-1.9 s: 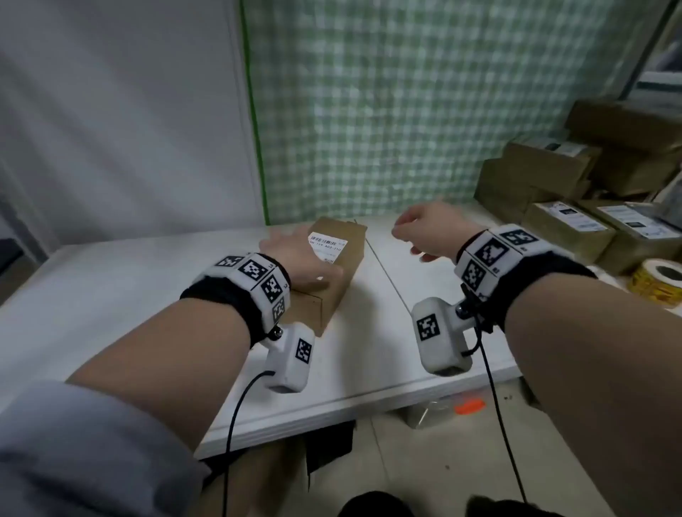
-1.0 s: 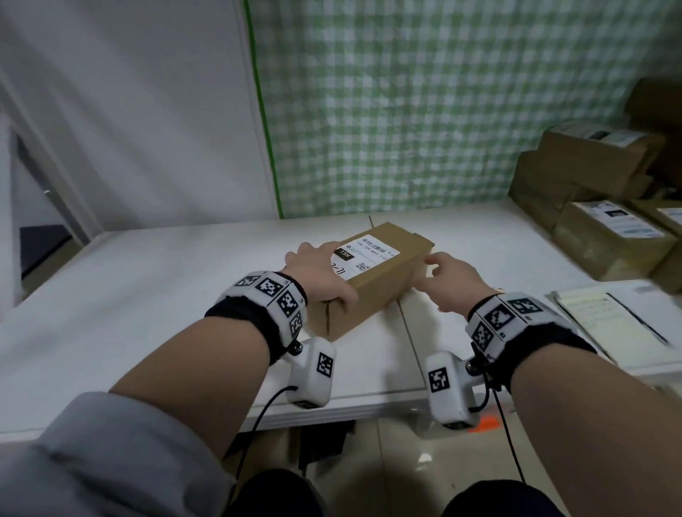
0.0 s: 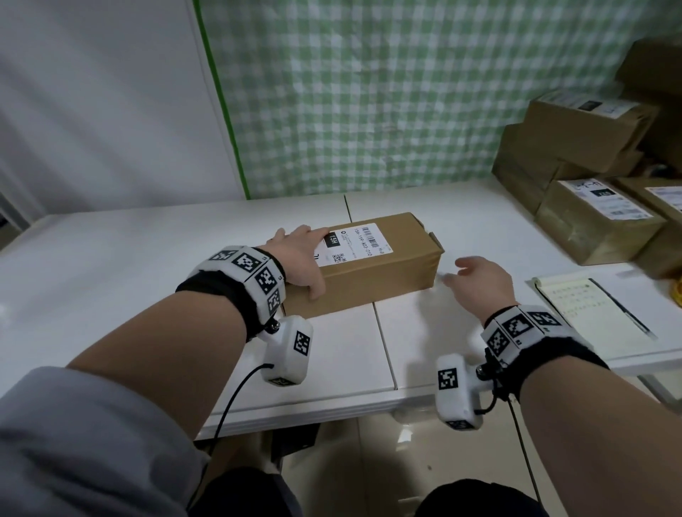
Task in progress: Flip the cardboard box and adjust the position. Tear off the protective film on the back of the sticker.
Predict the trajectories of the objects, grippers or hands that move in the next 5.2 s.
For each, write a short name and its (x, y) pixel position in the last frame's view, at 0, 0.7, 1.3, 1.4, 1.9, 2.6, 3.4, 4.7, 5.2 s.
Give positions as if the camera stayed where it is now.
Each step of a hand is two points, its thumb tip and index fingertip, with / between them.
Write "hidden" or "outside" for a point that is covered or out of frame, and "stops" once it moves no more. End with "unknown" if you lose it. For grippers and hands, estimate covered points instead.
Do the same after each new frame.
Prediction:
long brown cardboard box with shipping label: (362, 263) (352, 239) (351, 272) (353, 274) (361, 275) (352, 278) stops
yellow and red fragile sticker: hidden (455, 283) (461, 286) (462, 286) (466, 288) (466, 283) (360, 271) (354, 322) (352, 320)
left hand: (315, 298)/(328, 233) (302, 215)/(293, 202) (307, 240)/(299, 251) (306, 245)/(297, 247) (386, 273)/(350, 235) (403, 287)/(374, 234) (358, 273)/(366, 257) (345, 284)/(353, 295) (348, 285)/(347, 299)
right hand: (444, 275)/(455, 261) (427, 206)/(430, 202) (425, 236)/(433, 251) (427, 244)/(434, 253) (479, 281)/(486, 291) (479, 279)/(477, 289) (375, 269)/(374, 276) (351, 296)/(355, 314) (345, 275)/(351, 311)

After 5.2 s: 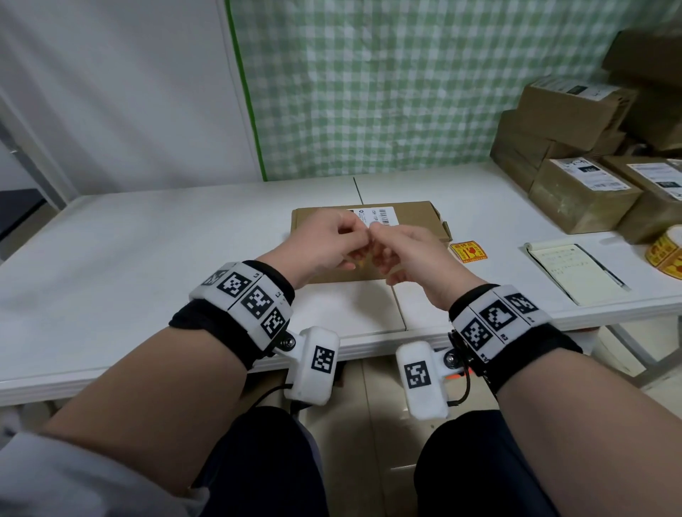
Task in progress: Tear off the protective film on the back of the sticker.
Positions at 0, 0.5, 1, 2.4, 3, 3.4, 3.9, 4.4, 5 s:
yellow and red fragile sticker: (375, 258) (373, 255) (376, 234) (378, 221) (368, 202) (378, 232) (378, 246) (381, 223) (372, 243)
left hand: (370, 235)/(370, 245) (369, 237)/(372, 244) (374, 214)/(373, 238) (365, 211)/(378, 217) (363, 199)/(374, 235) (369, 226)/(377, 235) (378, 217)/(387, 231) (367, 214)/(369, 221) (371, 216)/(381, 231)
right hand: (368, 225)/(374, 252) (373, 235)/(382, 248) (378, 226)/(385, 242) (393, 197)/(406, 232) (382, 207)/(392, 235) (377, 213)/(391, 236) (374, 220)/(381, 231) (395, 206)/(390, 217) (366, 228)/(365, 243)

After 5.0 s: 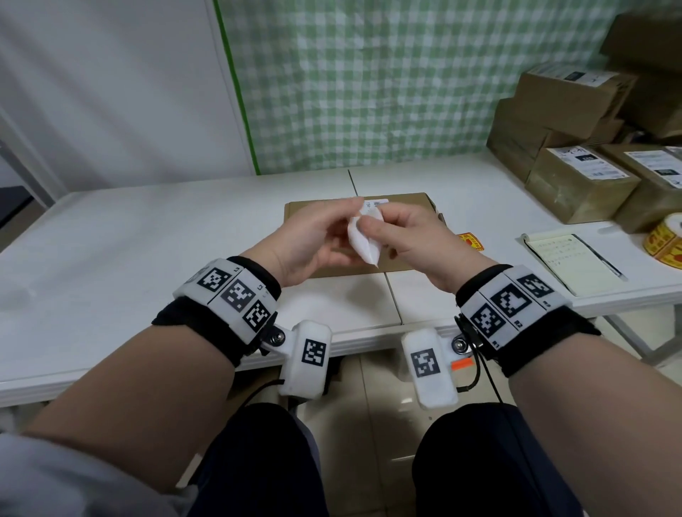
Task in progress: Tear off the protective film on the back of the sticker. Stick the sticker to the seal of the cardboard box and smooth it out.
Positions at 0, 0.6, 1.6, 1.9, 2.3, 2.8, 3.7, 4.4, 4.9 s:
yellow and red fragile sticker: (365, 237) (366, 223) (364, 247) (355, 253) (353, 249) (357, 227) (362, 233) (383, 227) (387, 250)
white piece of sticker backing film: hidden hidden hidden hidden hidden (382, 220) (398, 221) (466, 242) hidden
white piece of sticker backing film: hidden hidden hidden hidden hidden (354, 227) (359, 233) (379, 226) (385, 256)
left hand: (364, 209)/(374, 224) (353, 207)/(345, 218) (367, 242)/(371, 232) (344, 241)/(352, 249) (357, 233)/(360, 246) (346, 216)/(350, 225) (363, 223)/(358, 219) (384, 221)/(383, 215) (384, 260)/(395, 232)
right hand: (359, 221)/(358, 236) (379, 206)/(371, 213) (360, 229)/(365, 245) (354, 229)/(357, 238) (356, 227)/(362, 240) (380, 217)/(390, 225) (381, 224)/(398, 220) (460, 245)/(460, 258) (389, 234)/(398, 250)

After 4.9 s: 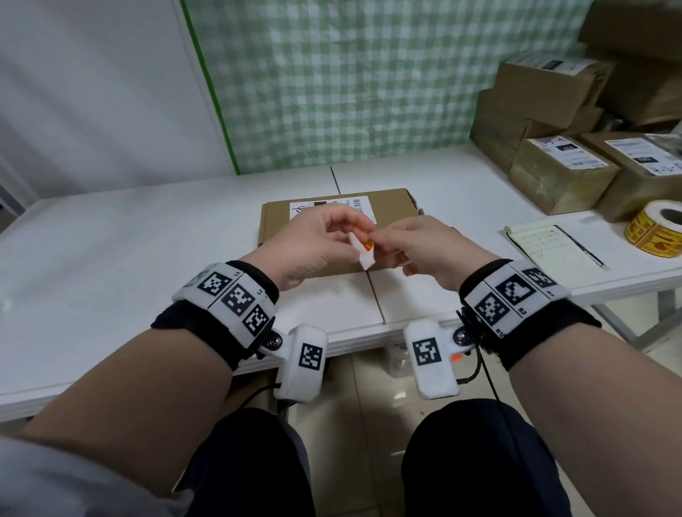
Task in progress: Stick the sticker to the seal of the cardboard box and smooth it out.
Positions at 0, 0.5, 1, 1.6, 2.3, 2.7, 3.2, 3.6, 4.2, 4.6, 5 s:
yellow and red fragile sticker: (364, 249) (355, 260) (350, 255) (358, 259) (355, 256) (357, 255) (357, 255) (353, 253) (355, 251) (363, 241) (348, 230)
white piece of sticker backing film: (362, 256) (353, 269) (304, 275) (249, 281) hidden hidden hidden hidden hidden hidden hidden
left hand: (361, 260)/(371, 231) (352, 253)/(364, 243) (340, 259)/(349, 231) (346, 267)/(350, 255) (341, 261)/(345, 248) (354, 234)/(341, 212) (361, 245)/(341, 221) (347, 260)/(340, 220) (345, 256)/(328, 197) (347, 230)/(322, 208) (331, 210)/(324, 216)
right hand: (366, 232)/(375, 249) (353, 255)/(367, 258) (364, 257)/(366, 256) (370, 252)/(374, 260) (367, 244)/(368, 260) (368, 242)/(371, 259) (378, 238)/(387, 254) (371, 224)/(390, 204) (371, 253)/(372, 194) (374, 201)/(369, 193) (342, 200)/(339, 170)

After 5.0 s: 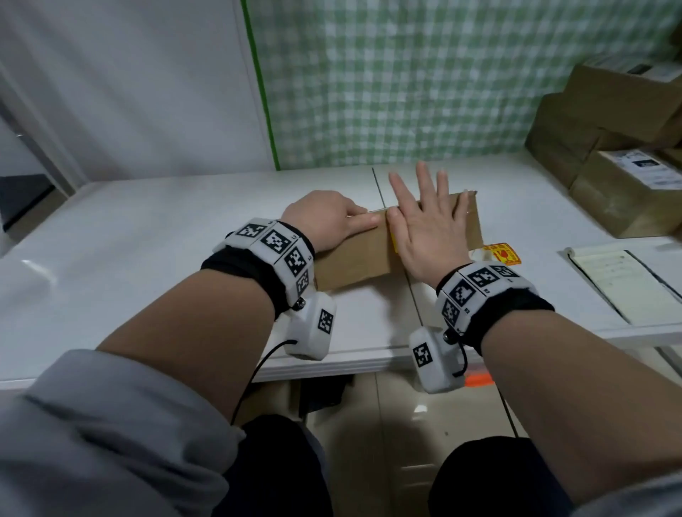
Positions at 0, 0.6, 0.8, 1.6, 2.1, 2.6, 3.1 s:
long brown cardboard box with shipping label: (392, 242) (390, 234) (390, 235) (395, 235) (395, 230) (375, 217) (367, 175)
yellow and red fragile sticker: (396, 239) (406, 226) (397, 229) (407, 231) (405, 224) (397, 205) (376, 158)
left hand: (382, 217)/(370, 222) (377, 205)/(365, 215) (371, 204)/(362, 214) (375, 207)/(366, 217) (378, 213)/(360, 213) (363, 254)/(354, 192) (348, 192)/(340, 149)
right hand: (393, 207)/(393, 174) (434, 188)/(451, 160) (414, 167)/(434, 135) (432, 190)/(451, 163) (403, 207)/(418, 171) (413, 238)/(421, 164) (415, 191)/(436, 145)

